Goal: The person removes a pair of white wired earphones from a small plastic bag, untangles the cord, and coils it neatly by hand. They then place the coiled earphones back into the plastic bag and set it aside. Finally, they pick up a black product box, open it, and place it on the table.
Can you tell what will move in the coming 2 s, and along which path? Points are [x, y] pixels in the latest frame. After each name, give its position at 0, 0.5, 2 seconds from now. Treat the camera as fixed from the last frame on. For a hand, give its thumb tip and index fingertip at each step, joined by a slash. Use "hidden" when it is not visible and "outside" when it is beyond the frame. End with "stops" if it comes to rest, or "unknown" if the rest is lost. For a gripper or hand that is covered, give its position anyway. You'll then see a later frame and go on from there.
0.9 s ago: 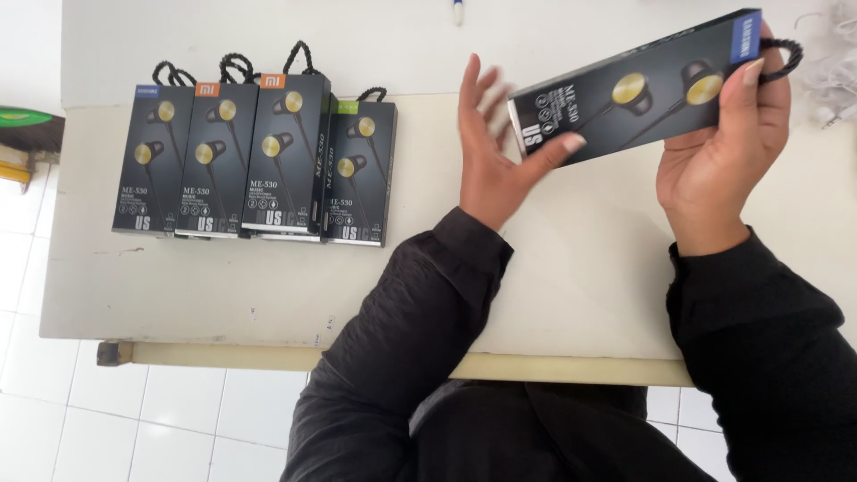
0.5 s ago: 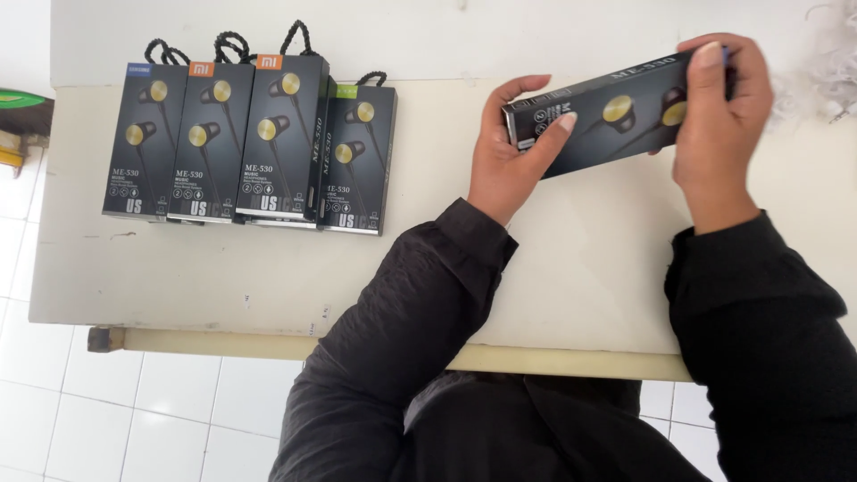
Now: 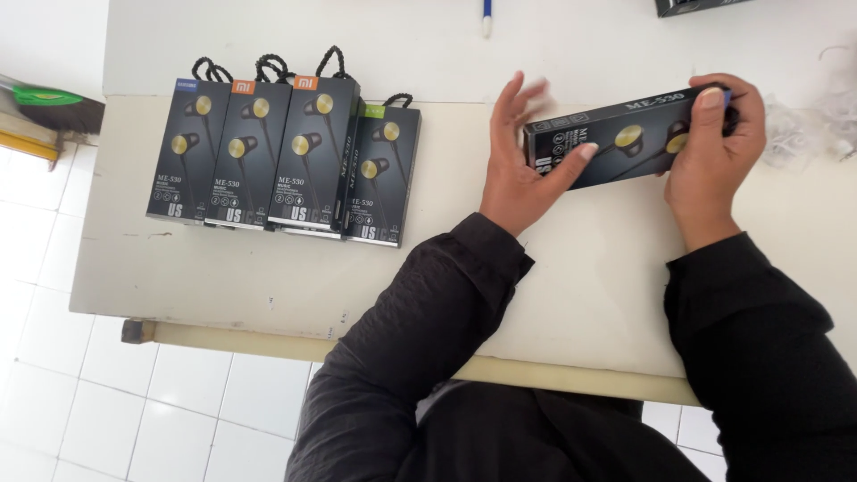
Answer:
black earphone box with blue label: [629, 138] [631, 133] [373, 158]
left hand: [587, 152]/[520, 76] [594, 185]/[602, 122] [418, 229]/[405, 200]
right hand: [713, 90]/[698, 91] [703, 77]/[688, 90] [399, 134]/[387, 92]

